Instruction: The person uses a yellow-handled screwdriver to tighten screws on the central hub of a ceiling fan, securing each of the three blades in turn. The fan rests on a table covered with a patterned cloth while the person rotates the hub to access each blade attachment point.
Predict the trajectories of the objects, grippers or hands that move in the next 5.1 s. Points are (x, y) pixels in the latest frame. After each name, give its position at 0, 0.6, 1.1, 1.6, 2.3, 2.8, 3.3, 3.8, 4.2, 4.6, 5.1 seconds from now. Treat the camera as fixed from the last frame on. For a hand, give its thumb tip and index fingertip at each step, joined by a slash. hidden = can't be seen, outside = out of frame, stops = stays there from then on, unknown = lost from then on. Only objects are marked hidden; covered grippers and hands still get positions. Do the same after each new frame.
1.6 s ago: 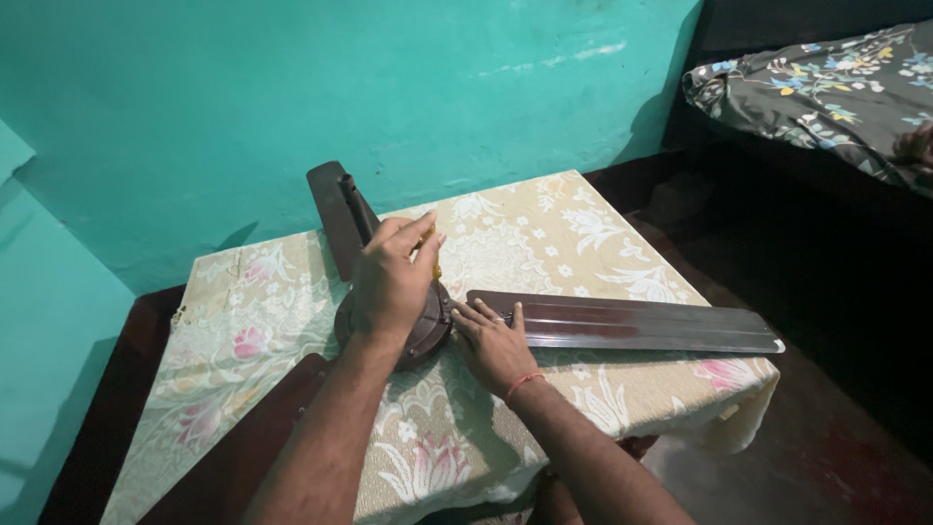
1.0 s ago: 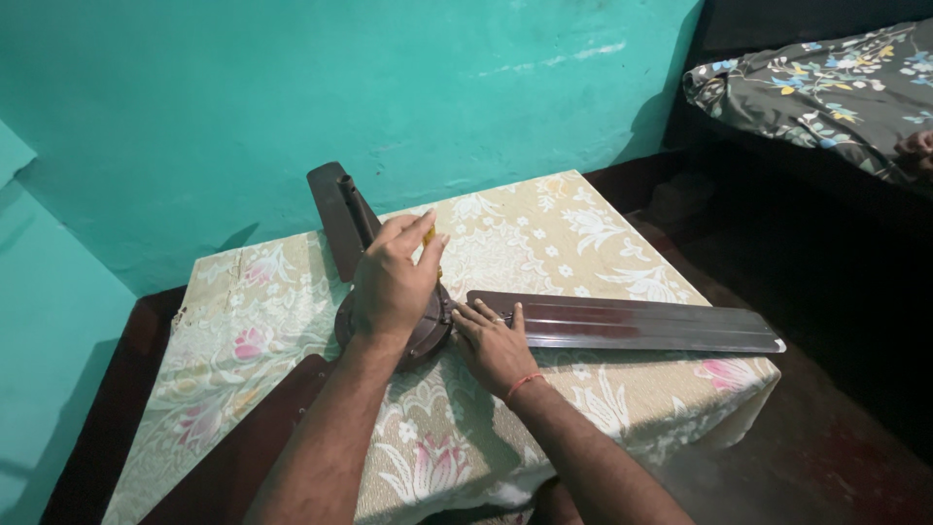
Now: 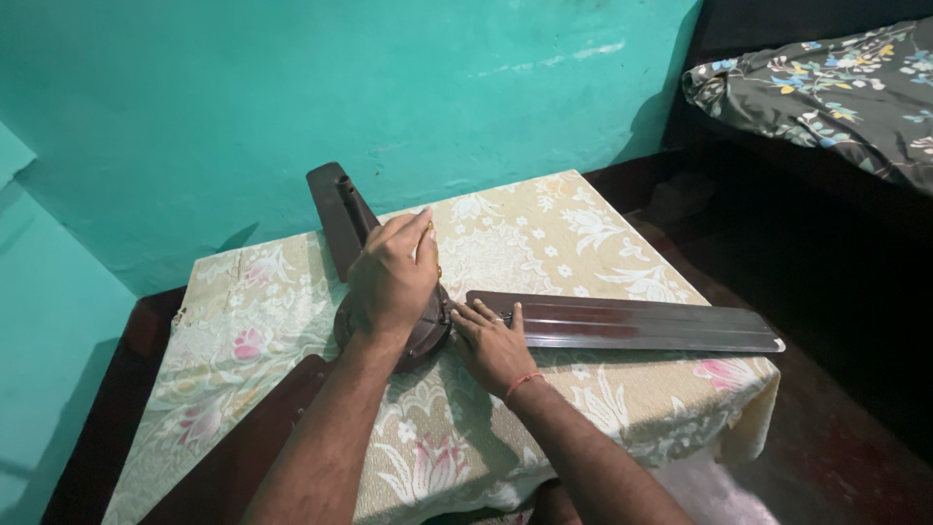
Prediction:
right hand: (455, 337)/(454, 313) (456, 337)/(454, 314) (456, 338)/(454, 314) (455, 338)/(454, 314) (455, 338)/(454, 315) (469, 330)/(494, 292) (510, 339)/(499, 350) (485, 317)/(472, 321) (481, 323)/(472, 322) stops

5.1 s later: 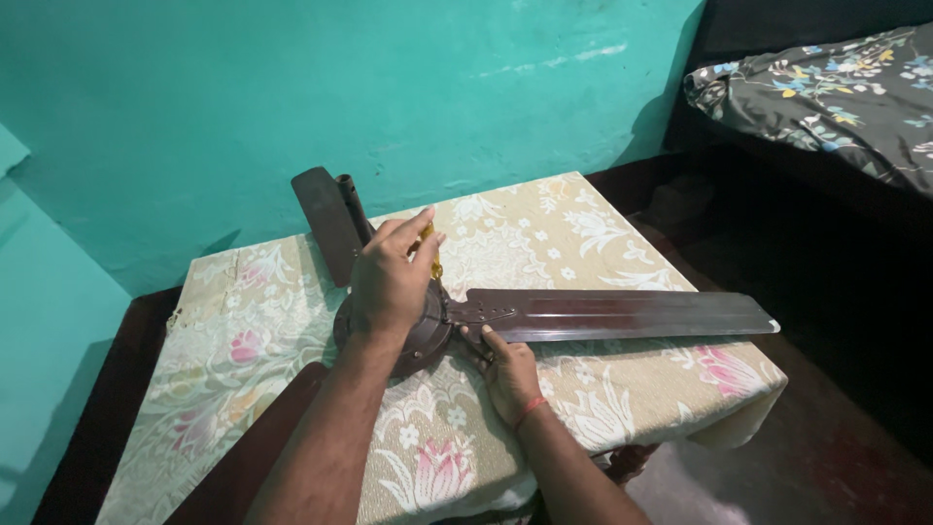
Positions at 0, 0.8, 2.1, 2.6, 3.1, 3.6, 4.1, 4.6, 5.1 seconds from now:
yellow-handled screwdriver: (436, 262) (438, 255) (445, 249) stops
left hand: (439, 235)/(429, 208) (442, 232)/(433, 199) (452, 238)/(448, 200) (452, 239)/(449, 200) (457, 241)/(448, 200) (449, 239)/(448, 196) (461, 243)/(453, 196) stops

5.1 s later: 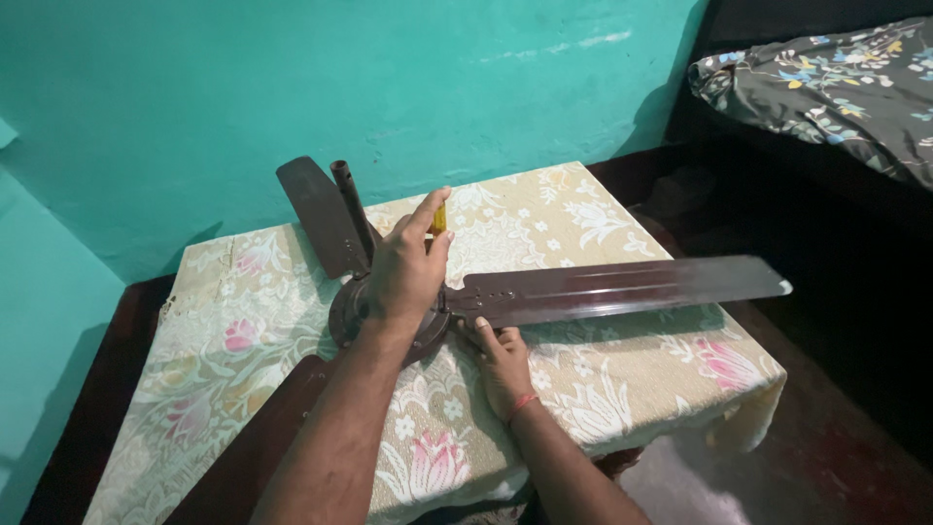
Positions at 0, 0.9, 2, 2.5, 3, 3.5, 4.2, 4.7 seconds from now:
left hand: (453, 235)/(441, 185) (447, 224)/(440, 184) (446, 205)/(439, 183) (444, 213)/(438, 189) (447, 215)/(437, 188) stops

